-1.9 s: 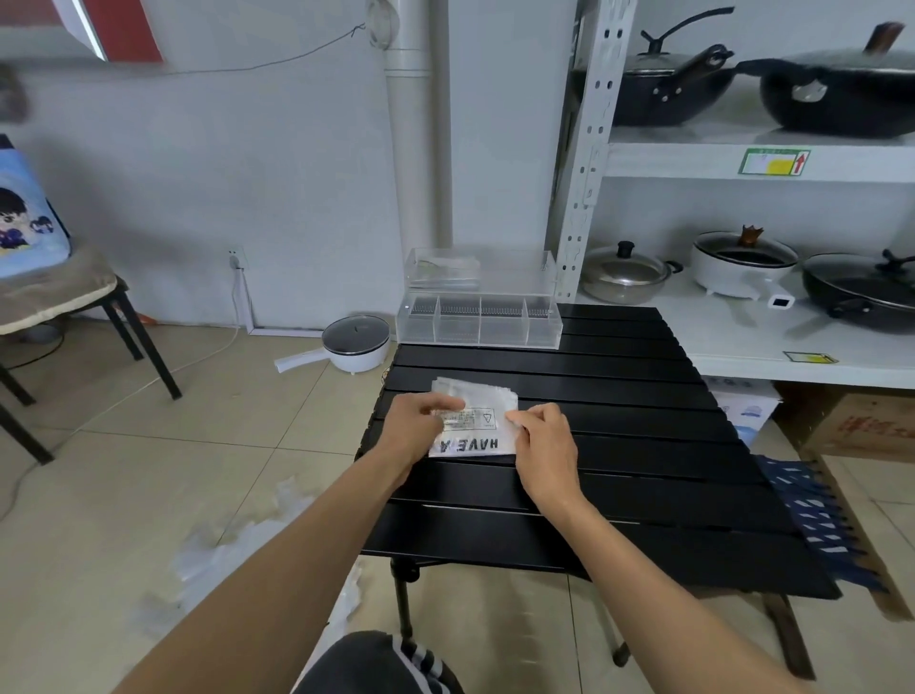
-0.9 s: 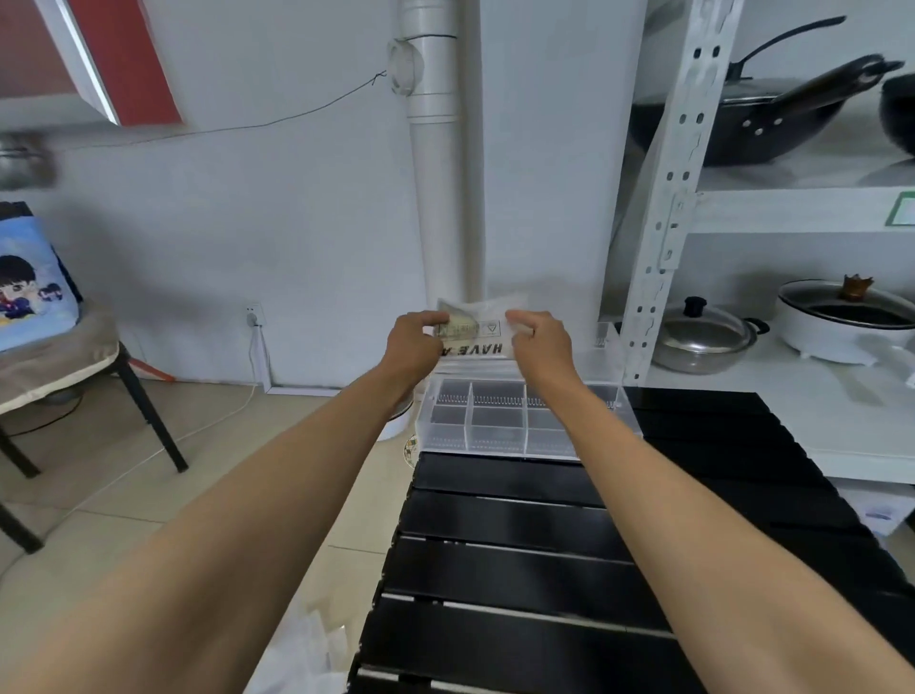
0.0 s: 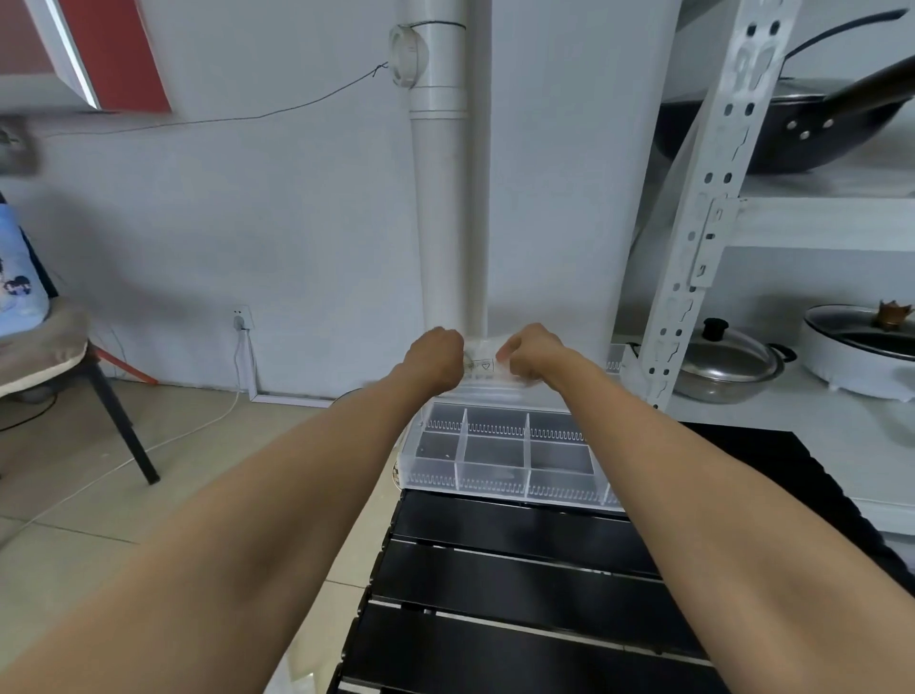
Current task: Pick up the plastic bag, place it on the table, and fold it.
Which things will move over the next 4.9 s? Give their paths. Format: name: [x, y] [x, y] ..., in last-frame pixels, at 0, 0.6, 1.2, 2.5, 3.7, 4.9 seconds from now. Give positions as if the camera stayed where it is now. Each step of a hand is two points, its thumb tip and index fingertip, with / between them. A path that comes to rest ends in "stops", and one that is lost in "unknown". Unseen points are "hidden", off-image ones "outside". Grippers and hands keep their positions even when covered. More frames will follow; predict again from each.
white smiley-face plastic bag: [483, 363] [487, 361] [464, 375] stops
white smiley-face plastic bag: outside outside outside outside outside [156, 608]
left hand: [439, 354]/[445, 365] [448, 362]/[456, 369] [393, 410]/[410, 388] outside outside outside
right hand: [522, 361]/[510, 359] [520, 367]/[514, 367] [464, 399]/[449, 381] outside outside [234, 577]/[212, 593]

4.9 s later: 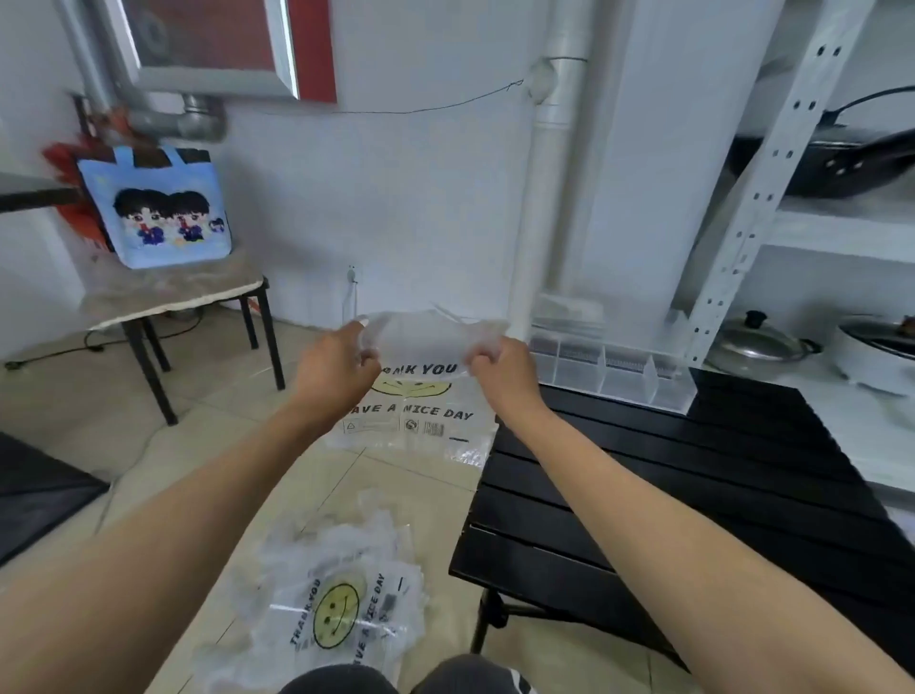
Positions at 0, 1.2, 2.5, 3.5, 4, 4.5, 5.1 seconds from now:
white smiley-face plastic bag: [417, 386] [610, 473] [621, 486] [624, 510] [626, 494] [617, 485] [617, 480]
left hand: [365, 350]/[371, 332] [523, 521]/[551, 495] [517, 567]/[547, 559] [505, 568]/[556, 514] [517, 490]/[552, 504] [531, 531]/[545, 475] [525, 502]/[531, 489]
right hand: [479, 361]/[467, 367] [683, 554]/[654, 517] [745, 632]/[718, 585] [753, 673]/[711, 626] [697, 626]/[714, 523] [713, 540]/[699, 541] [694, 539]/[714, 527]

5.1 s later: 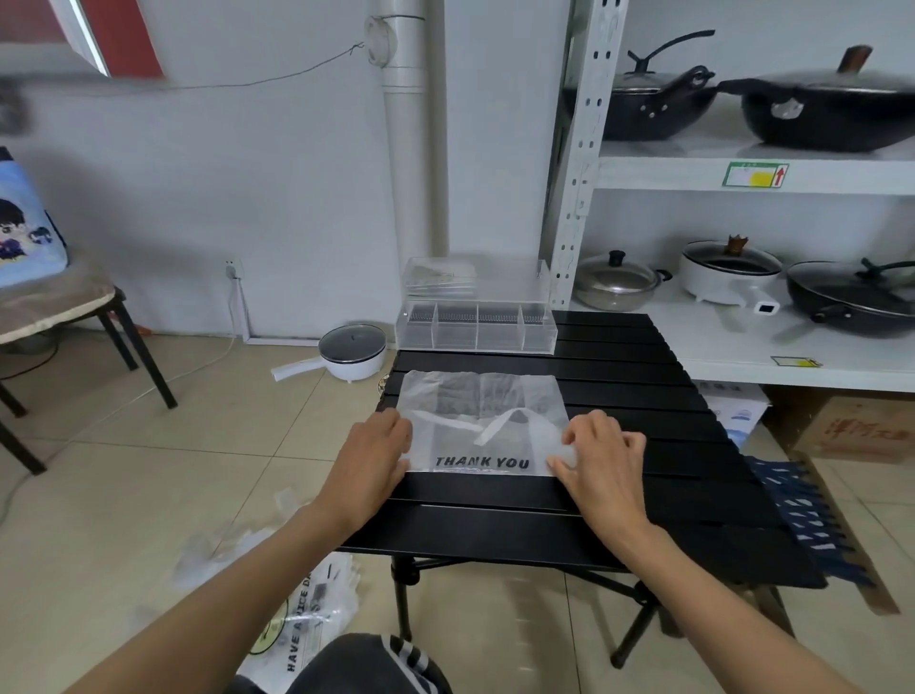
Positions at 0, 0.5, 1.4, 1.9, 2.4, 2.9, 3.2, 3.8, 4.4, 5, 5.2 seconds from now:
white smiley-face plastic bag: [483, 425] [484, 421] [481, 415] [487, 409] [483, 430] [474, 446] [473, 434] [468, 418] stops
left hand: [402, 465]/[402, 452] [441, 433]/[431, 405] [454, 467]/[474, 458] [461, 469]/[463, 456] [419, 496]/[431, 486] [416, 485]/[432, 456] [402, 469]/[423, 448] [415, 435]/[393, 393] [419, 427]/[415, 404] [468, 444]/[458, 423] [470, 446]/[459, 420]
right hand: [553, 461]/[566, 447] [546, 430]/[542, 407] [499, 478]/[488, 458] [527, 462]/[525, 463] [541, 482]/[531, 472] [534, 477]/[526, 439] [529, 461]/[519, 450] [524, 428]/[540, 445] [505, 431]/[497, 426] [503, 400]/[491, 377] [516, 403]/[503, 389]

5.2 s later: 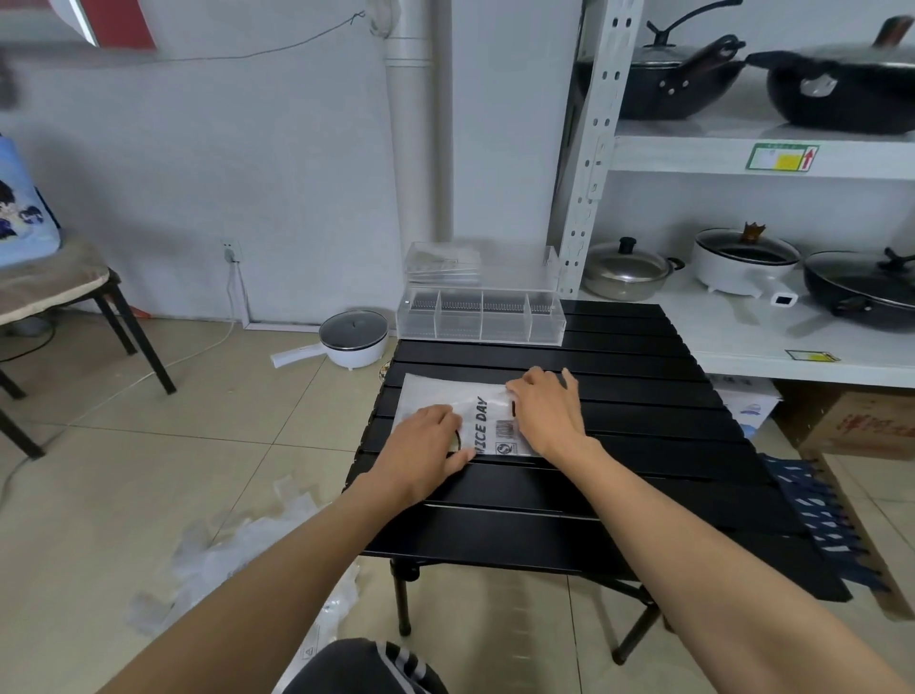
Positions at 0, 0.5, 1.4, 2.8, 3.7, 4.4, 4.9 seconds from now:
white smiley-face plastic bag: [472, 415] [476, 417] [479, 410] [469, 410] [462, 418] [473, 406] [454, 360]
left hand: [474, 443]/[462, 415] [439, 443]/[468, 414] [454, 443]/[462, 414] [430, 424]/[433, 434] [418, 422]/[419, 411] [425, 428]/[454, 399] [416, 389]/[423, 355]
right hand: [522, 398]/[509, 382] [504, 428]/[498, 423] [517, 451]/[505, 438] [506, 423]/[512, 442] [519, 436]/[499, 402] [512, 425]/[515, 390] [506, 367]/[505, 322]

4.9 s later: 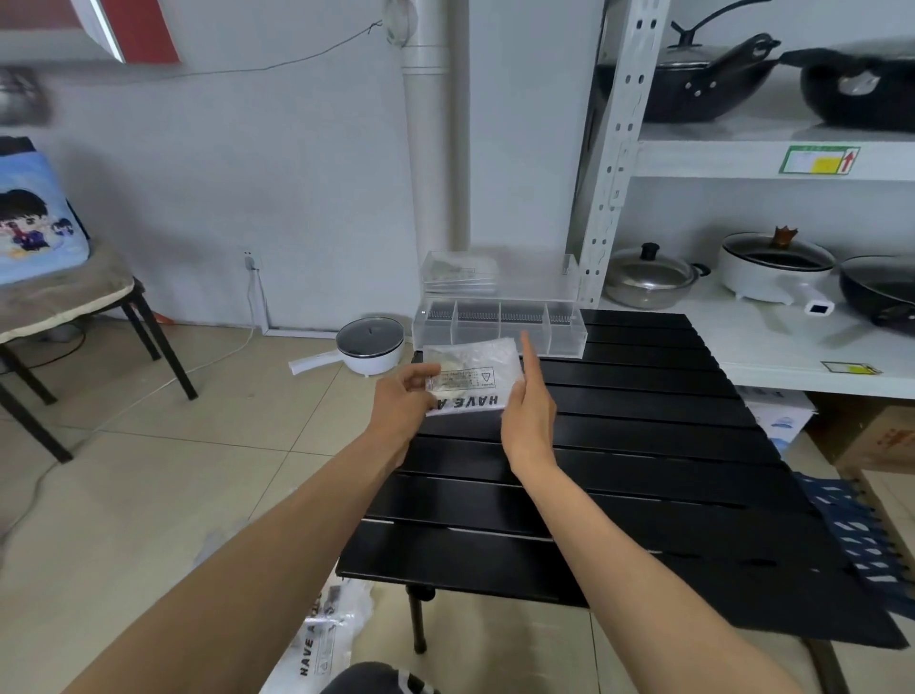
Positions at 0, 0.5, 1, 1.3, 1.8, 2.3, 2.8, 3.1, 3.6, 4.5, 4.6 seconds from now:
white smiley-face plastic bag: [472, 376] [462, 269] [461, 248] [460, 264] [469, 268] [472, 270] [468, 265] [459, 268] stops
left hand: [432, 406]/[440, 370] [423, 287]/[433, 272] [424, 256]/[436, 244] [422, 259]/[427, 255] [443, 265]/[448, 266] [445, 265]/[446, 269] [437, 267]/[453, 260] [414, 283]/[426, 273] [349, 345]/[363, 326] [162, 587]/[159, 595] [169, 599]/[173, 605]
right hand: [525, 384]/[525, 337] [503, 279]/[488, 263] [500, 255]/[487, 246] [497, 268]/[491, 266] [490, 272]/[484, 270] [488, 276]/[490, 274] [493, 266]/[487, 266] [501, 273]/[486, 270] [373, 336]/[363, 333] [233, 541]/[231, 542] [230, 558]/[230, 555]

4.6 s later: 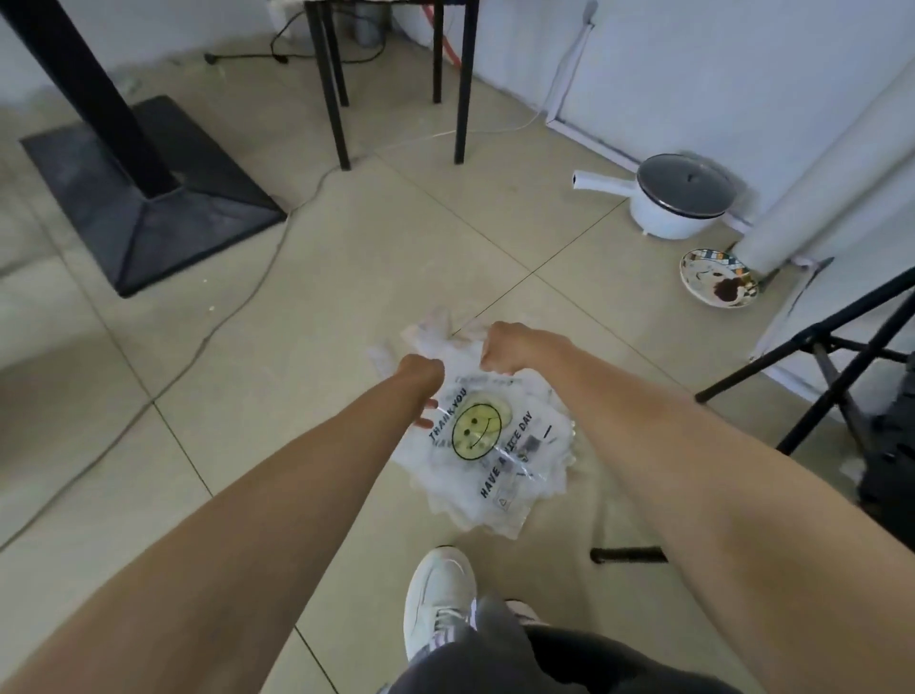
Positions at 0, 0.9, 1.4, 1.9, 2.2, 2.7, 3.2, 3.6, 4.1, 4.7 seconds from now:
white smiley-face plastic bag: [478, 431] [480, 435] [473, 433] [461, 396] [470, 376] [549, 292] outside outside outside outside
left hand: [433, 371]/[428, 374] [408, 444]/[379, 432] [398, 413]/[387, 414] [394, 400]/[387, 379] [413, 362]/[405, 348] [485, 235]/[479, 241] outside outside outside outside
right hand: [491, 366]/[497, 364] [471, 381]/[475, 370] [484, 389]/[478, 387] [471, 352]/[485, 324] [491, 335]/[500, 328] [610, 258]/[635, 244] outside outside outside outside

